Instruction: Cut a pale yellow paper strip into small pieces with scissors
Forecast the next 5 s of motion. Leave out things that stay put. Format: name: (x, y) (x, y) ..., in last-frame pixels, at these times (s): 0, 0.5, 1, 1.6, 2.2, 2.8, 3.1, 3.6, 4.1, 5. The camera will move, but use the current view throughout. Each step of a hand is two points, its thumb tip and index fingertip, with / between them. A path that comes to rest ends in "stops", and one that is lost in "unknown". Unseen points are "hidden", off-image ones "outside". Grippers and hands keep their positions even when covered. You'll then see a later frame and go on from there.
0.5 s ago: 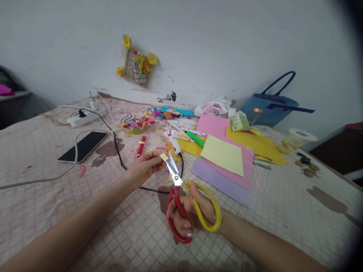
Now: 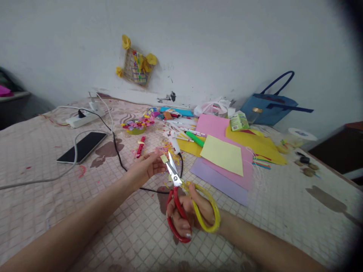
red and yellow handled scissors: (181, 188) (181, 189) (181, 190) (180, 192) (180, 193) (180, 193) (190, 178) (191, 171) stops
pale yellow paper strip: (164, 158) (164, 158) (164, 158) (163, 159) (163, 159) (162, 160) (168, 168) (178, 180) (180, 181) (181, 182)
left hand: (162, 153)/(166, 155) (167, 161)/(165, 158) (167, 161)/(164, 157) (166, 162)/(163, 157) (166, 163)/(163, 157) (166, 164)/(162, 158) (170, 170)/(166, 166) (179, 178)/(175, 179) (181, 180)/(179, 182) (182, 182)/(181, 181)
right hand: (190, 181)/(170, 216) (190, 183)/(171, 216) (189, 186)/(177, 216) (186, 192)/(177, 218) (185, 193)/(177, 219) (187, 191)/(178, 218) (191, 180)/(181, 196) (180, 186)/(183, 187) (184, 184)/(189, 189) (183, 186)/(187, 190)

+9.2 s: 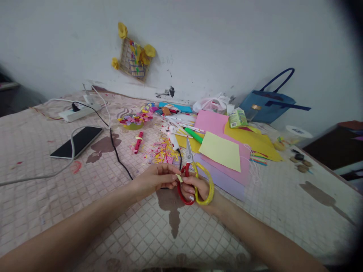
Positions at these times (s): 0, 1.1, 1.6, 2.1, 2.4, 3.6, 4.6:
red and yellow handled scissors: (192, 167) (180, 185) (179, 185) (180, 185) (180, 185) (180, 186) (179, 188)
pale yellow paper strip: (179, 178) (158, 149) (160, 151) (162, 153) stops
left hand: (179, 178)/(180, 175) (157, 151)/(157, 148) (159, 152)/(160, 149) (162, 155)/(162, 153) (164, 155)/(163, 154) (165, 159)/(163, 159) (165, 160)/(162, 160)
right hand: (183, 179)/(186, 185) (190, 178)/(169, 216) (189, 177)/(170, 215) (190, 176)/(170, 214) (189, 177)/(170, 214) (189, 183)/(174, 211) (186, 188)/(176, 215)

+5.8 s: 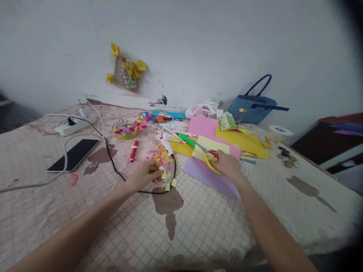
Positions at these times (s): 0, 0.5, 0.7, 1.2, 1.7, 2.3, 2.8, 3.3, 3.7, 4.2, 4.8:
red and yellow handled scissors: (208, 154) (206, 153) (192, 155) (175, 158) (179, 158) (179, 160) (179, 161) (180, 161) (181, 162) stops
pale yellow paper strip: (162, 169) (162, 169) (165, 169) (166, 174) stops
left hand: (166, 172)/(162, 173) (163, 168)/(163, 173) (165, 168)/(165, 172) (167, 171)/(165, 177) (168, 172)/(165, 178) (168, 173)/(163, 178) (168, 174)/(164, 179) (172, 179)/(166, 185) (171, 182)/(167, 184) (172, 183)/(167, 184) (166, 172)/(163, 175)
right hand: (208, 160)/(215, 155) (199, 158)/(204, 160) (183, 169)/(189, 166) (165, 172)/(172, 166) (166, 170)/(173, 169) (166, 169)/(171, 169) (167, 171)/(171, 171) (167, 173)/(174, 170) (167, 174)/(174, 170) (167, 176)/(174, 172) (169, 173)/(175, 171)

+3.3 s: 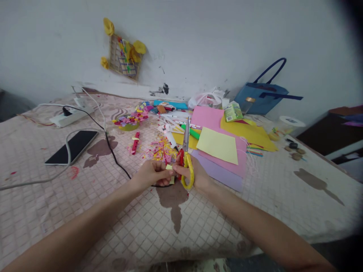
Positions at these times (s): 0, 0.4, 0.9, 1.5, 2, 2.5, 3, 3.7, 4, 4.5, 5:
red and yellow handled scissors: (185, 154) (186, 155) (186, 156) (189, 155) (184, 158) (185, 157) (186, 157) (195, 151) (192, 157) (185, 166) (185, 167)
pale yellow paper strip: (169, 168) (170, 168) (169, 169) (172, 168) (171, 170) (171, 170) (171, 171) (178, 160) (173, 152) (166, 142) (166, 142)
left hand: (176, 173)/(170, 179) (176, 176)/(171, 177) (177, 177)/(172, 177) (171, 165)/(167, 168) (173, 169)/(168, 172) (172, 169)/(169, 172) (174, 163)/(173, 172) (181, 161)/(176, 164) (173, 152)/(170, 157) (165, 142)/(164, 146) (165, 143)/(164, 146)
right hand: (171, 167)/(178, 164) (171, 167)/(179, 163) (171, 169)/(179, 165) (174, 167)/(180, 165) (171, 174)/(178, 168) (172, 170)/(178, 166) (174, 172)/(180, 167) (183, 160)/(186, 162) (187, 159)/(182, 167) (179, 172)/(182, 178) (179, 174)/(184, 182)

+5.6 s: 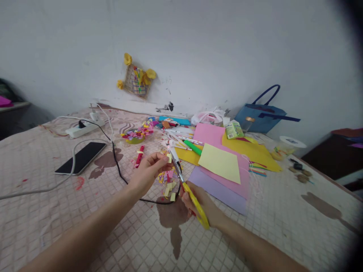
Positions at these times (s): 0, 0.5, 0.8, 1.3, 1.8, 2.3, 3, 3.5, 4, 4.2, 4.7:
red and yellow handled scissors: (185, 184) (184, 185) (184, 185) (185, 184) (184, 185) (184, 184) (184, 184) (184, 185) (191, 176) (198, 170) (196, 173)
pale yellow paper strip: (170, 158) (170, 159) (169, 158) (170, 159) (169, 158) (169, 159) (169, 158) (167, 158) (172, 165) (181, 181) (183, 187)
left hand: (168, 159)/(167, 161) (170, 160)/(167, 162) (169, 160)/(167, 162) (169, 160)/(167, 163) (168, 160)/(167, 162) (168, 159)/(167, 162) (168, 159)/(166, 161) (166, 158)/(165, 162) (172, 165)/(169, 169) (183, 181)/(179, 183) (183, 186)/(186, 184)
right hand: (180, 193)/(183, 200) (180, 193)/(184, 199) (180, 193)/(183, 199) (179, 194)/(185, 199) (180, 193)/(184, 199) (180, 192)/(184, 198) (179, 193)/(185, 199) (178, 196)/(185, 201) (181, 185)/(187, 189) (184, 182)/(189, 182) (185, 184)/(187, 188)

